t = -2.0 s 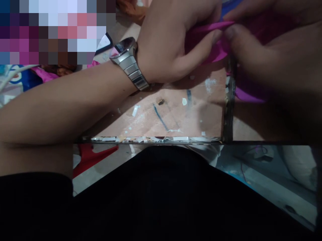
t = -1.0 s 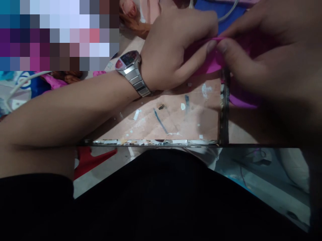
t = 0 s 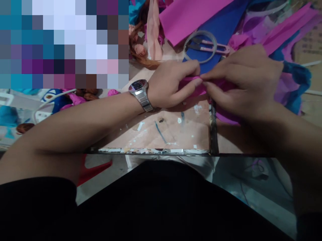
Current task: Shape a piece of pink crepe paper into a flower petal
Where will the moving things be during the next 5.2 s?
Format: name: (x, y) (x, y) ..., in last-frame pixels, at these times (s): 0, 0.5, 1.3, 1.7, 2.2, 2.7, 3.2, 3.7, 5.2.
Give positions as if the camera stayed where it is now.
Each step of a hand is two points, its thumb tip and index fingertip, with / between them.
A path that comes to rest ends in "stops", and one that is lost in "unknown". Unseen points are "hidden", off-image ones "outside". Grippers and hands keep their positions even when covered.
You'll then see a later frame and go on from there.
pink crepe paper piece: (201, 87) (201, 87) (202, 88) (202, 91) (202, 89) (203, 81) (200, 87) (201, 82) (199, 95)
left hand: (201, 80)/(194, 86) (201, 77)/(195, 87) (202, 79)/(198, 83) (204, 79)/(201, 82) (205, 81)/(198, 83) (202, 68)/(194, 75) (201, 77)/(199, 81) (196, 74)/(196, 77) (192, 90)/(191, 91)
right hand: (206, 81)/(198, 81) (201, 85)/(198, 84) (200, 85)/(196, 78) (200, 86)/(199, 82) (202, 84)/(198, 79) (209, 74)/(207, 73) (202, 81)/(197, 74) (203, 77)/(203, 74) (195, 95)/(190, 91)

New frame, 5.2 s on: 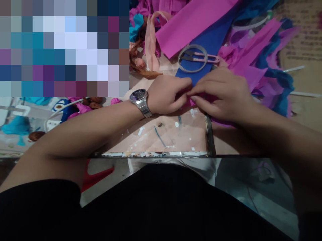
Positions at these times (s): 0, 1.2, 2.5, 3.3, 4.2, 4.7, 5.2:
right hand: (189, 101)/(185, 97) (192, 102)/(187, 99) (191, 106)/(188, 103) (191, 106)/(188, 103) (192, 99)/(189, 101) (192, 98)/(188, 97) (193, 99)/(189, 98)

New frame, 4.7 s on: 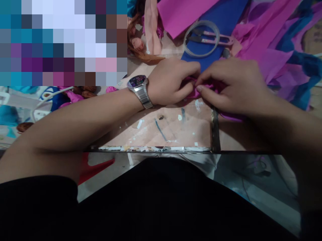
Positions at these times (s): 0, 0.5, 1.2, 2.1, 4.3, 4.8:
left hand: (192, 84)/(196, 87) (192, 85)/(195, 88) (193, 85)/(193, 89) (192, 88)/(191, 91) unknown
right hand: (199, 87)/(194, 87) (199, 89)/(195, 88) (199, 88)/(195, 88) (198, 95)/(194, 93) unknown

